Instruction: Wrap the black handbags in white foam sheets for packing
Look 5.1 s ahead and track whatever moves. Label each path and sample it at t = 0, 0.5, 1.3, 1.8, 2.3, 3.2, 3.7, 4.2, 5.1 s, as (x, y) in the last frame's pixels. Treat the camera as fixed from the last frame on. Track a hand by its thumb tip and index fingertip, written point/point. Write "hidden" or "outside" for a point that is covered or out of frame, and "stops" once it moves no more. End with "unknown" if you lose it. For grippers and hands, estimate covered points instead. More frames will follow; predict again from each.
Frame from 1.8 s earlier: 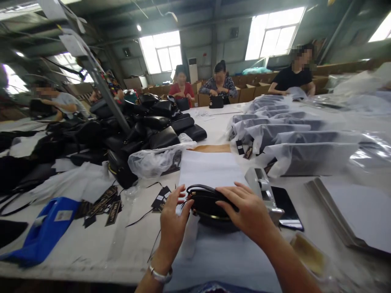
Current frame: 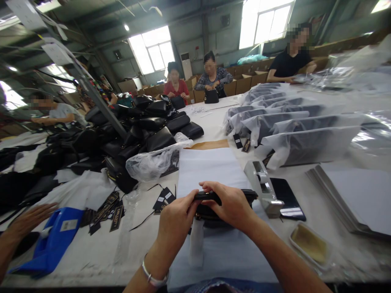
black handbag with gold zipper: (219, 208) (216, 208) (217, 210) (215, 208) (216, 207) (214, 209) (218, 205) (214, 182) (215, 196)
left hand: (196, 201)/(197, 192) (189, 195)/(191, 192) (195, 200)/(191, 194) (188, 201)/(185, 198) (202, 206)/(201, 196) (189, 199)/(184, 199) (194, 210)/(186, 189) (188, 200)/(182, 175) (171, 224)/(176, 208)
right hand: (207, 200)/(202, 186) (208, 199)/(201, 182) (221, 194)/(223, 175) (231, 193)/(231, 180) (226, 197)/(224, 181) (216, 198)/(212, 186) (242, 202)/(244, 174) (242, 192)/(238, 183) (230, 203)/(237, 185)

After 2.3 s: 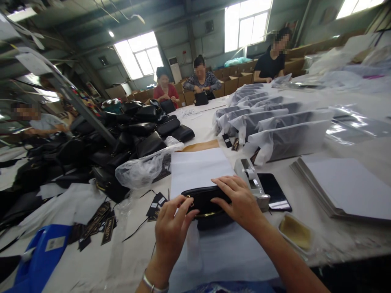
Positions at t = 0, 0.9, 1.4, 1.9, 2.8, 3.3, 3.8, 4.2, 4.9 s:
black handbag with gold zipper: (209, 208) (207, 210) (211, 206) (206, 183) (209, 197) (207, 187) (208, 193) (207, 201) (207, 203)
white foam sheet: (205, 185) (205, 185) (205, 185) (205, 185) (205, 185) (205, 185) (205, 185) (205, 185) (202, 175)
left hand: (192, 208)/(190, 198) (178, 203)/(175, 203) (185, 213)/(177, 193) (178, 204)/(171, 179) (164, 230)/(169, 213) (170, 216)/(170, 207) (161, 219)/(165, 201) (194, 212)/(192, 192) (183, 164)/(186, 162)
right hand: (214, 197)/(212, 181) (205, 199)/(200, 187) (230, 200)/(231, 173) (229, 191)/(224, 182) (221, 202)/(228, 184) (218, 192)/(218, 184) (222, 194)/(224, 184) (227, 203)/(227, 189) (212, 153)/(213, 151)

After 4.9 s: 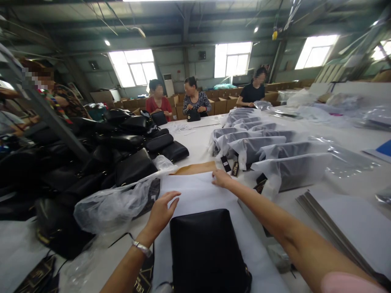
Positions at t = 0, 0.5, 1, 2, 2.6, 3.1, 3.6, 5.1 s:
black handbag with gold zipper: (206, 254) (206, 254) (206, 254) (205, 252) (204, 252) (205, 252) (206, 255) (203, 237)
white foam sheet: (199, 208) (198, 202) (202, 200) (212, 265) (210, 267) (207, 265) (210, 268) (212, 279)
left hand: (177, 198)/(181, 195) (187, 181)/(190, 177) (191, 180)/(190, 182) (192, 271)/(198, 263) (191, 262)/(193, 255) (186, 282)/(193, 274) (186, 280)/(193, 274) outside/(218, 275)
right hand: (211, 180)/(211, 176) (212, 174)/(212, 175) (223, 164)/(221, 164) (233, 270)/(221, 252) (220, 265)/(218, 238) (240, 260)/(221, 256) (244, 270)/(227, 266) outside

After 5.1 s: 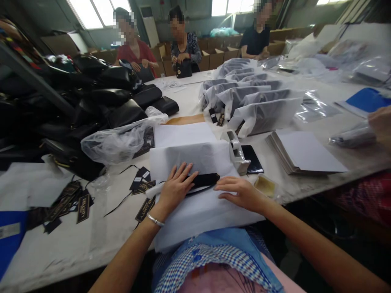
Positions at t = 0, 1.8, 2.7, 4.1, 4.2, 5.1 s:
white foam sheet: (191, 163) (192, 174) (192, 168) stops
right hand: (220, 195)/(213, 191) (202, 154)/(201, 154) (200, 157)/(198, 157) (203, 145)/(202, 143) (211, 143)/(209, 139) (252, 161)/(251, 160)

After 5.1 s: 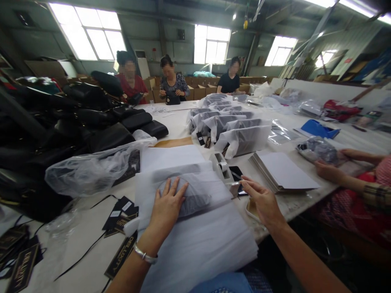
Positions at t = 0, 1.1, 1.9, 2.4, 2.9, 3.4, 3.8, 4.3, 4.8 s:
strip of clear tape: (237, 183) (203, 175) (194, 177) stops
strip of clear tape: hidden hidden hidden hidden (235, 194) (233, 184) (171, 178) (165, 182) (172, 177)
left hand: (181, 197)/(187, 185) (180, 198)/(187, 185) (179, 197)/(187, 185) (181, 198)/(187, 185) (180, 197)/(186, 185) (174, 194)/(181, 180) (161, 189)/(163, 172) (161, 190)/(159, 171) (160, 189)/(159, 171)
right hand: (243, 183)/(241, 182) (206, 181)/(207, 182) (221, 161)/(222, 159) (234, 178)/(233, 179) (239, 193)/(237, 195) (239, 187)/(236, 189) (177, 184)/(181, 185) (167, 184)/(171, 178) (170, 168)/(177, 163)

